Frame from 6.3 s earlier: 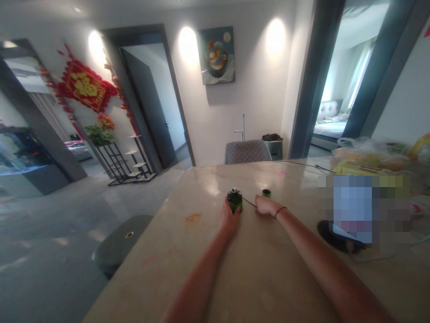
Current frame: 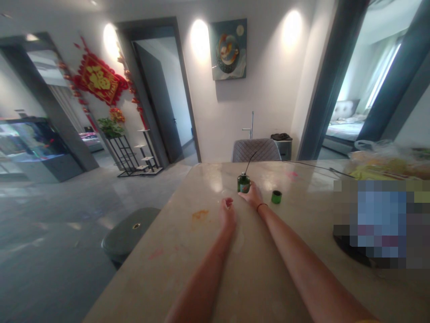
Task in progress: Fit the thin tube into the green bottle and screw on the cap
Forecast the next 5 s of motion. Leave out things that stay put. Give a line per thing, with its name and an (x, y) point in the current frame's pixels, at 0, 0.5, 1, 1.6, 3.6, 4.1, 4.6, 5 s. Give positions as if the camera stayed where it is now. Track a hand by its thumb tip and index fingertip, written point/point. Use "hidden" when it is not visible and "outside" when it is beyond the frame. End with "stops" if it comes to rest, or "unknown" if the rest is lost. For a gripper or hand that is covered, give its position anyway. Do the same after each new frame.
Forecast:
green glass bottle: (243, 184) (243, 185) (243, 185) (243, 185) hidden (243, 205) (243, 205) (244, 191)
green bottle cap: (276, 196) (276, 196) (276, 196) (276, 196) (243, 189) (243, 190) (244, 189) (245, 178)
thin black stick: (249, 163) (248, 161) (249, 160) (260, 148) hidden (257, 187) stops
short white tube: hidden hidden hidden (255, 170) hidden (271, 203) stops
left hand: (231, 206)/(232, 200) (232, 208)/(238, 193) (238, 205)/(237, 213) (237, 205)/(235, 211) unknown

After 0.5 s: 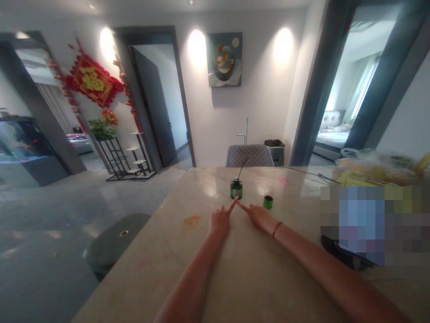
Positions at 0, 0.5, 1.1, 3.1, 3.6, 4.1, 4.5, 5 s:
green glass bottle: (236, 190) (236, 190) (236, 190) hidden (235, 211) (236, 211) (237, 197) (239, 194)
green bottle cap: (268, 203) (268, 203) (268, 203) (236, 195) (236, 196) (237, 195) (238, 184) (240, 181)
thin black stick: (241, 168) (242, 166) (253, 155) hidden (259, 201) stops
short white tube: hidden hidden (247, 176) hidden (262, 209) stops
left hand: (225, 214)/(231, 200) (231, 211)/(230, 219) (230, 211)/(228, 217) unknown
right hand: (251, 214)/(239, 202) (236, 178)/(238, 179) (247, 163)/(250, 168) (234, 203)/(232, 190) (245, 182)/(243, 187) (236, 204)/(235, 188) (236, 191)/(237, 182) (254, 201)/(260, 222)

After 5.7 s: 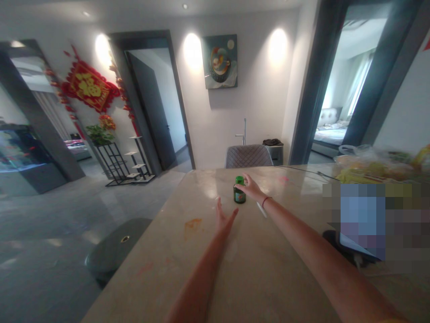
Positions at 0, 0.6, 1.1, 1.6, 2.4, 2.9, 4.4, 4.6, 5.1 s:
green glass bottle: (239, 195) (233, 211) (240, 214) (239, 214) (236, 209) (236, 209) (240, 209) stops
green bottle cap: (240, 181) (236, 198) (246, 207) (248, 205) (267, 179) (276, 199) stops
short white tube: (261, 209) (261, 209) (261, 209) (261, 209) (261, 209) (261, 209) (243, 193) (239, 197) hidden
left hand: (236, 209)/(220, 198) (244, 215)/(231, 205) (250, 220)/(239, 207) (250, 219)/(238, 206) (244, 213)/(234, 201) (244, 212)/(232, 200) (244, 220)/(237, 214) stops
right hand: (236, 185)/(241, 176) (230, 200)/(238, 200) (247, 203)/(245, 197) (247, 215)/(237, 189) (266, 186)/(263, 177) (277, 204)/(279, 198) (243, 191)/(242, 192) (240, 197)/(239, 196) (254, 197)/(252, 197)

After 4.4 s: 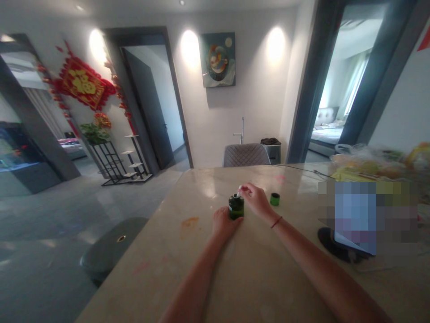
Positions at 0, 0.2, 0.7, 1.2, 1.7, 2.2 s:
thin black stick: (256, 200) (256, 200) (256, 200) (253, 208) (260, 164) (234, 180)
right hand: (240, 190)/(239, 191) (237, 195)/(236, 195) (251, 196)/(249, 196) (258, 210)/(257, 209) (250, 177)/(250, 178) (243, 188)/(242, 186)

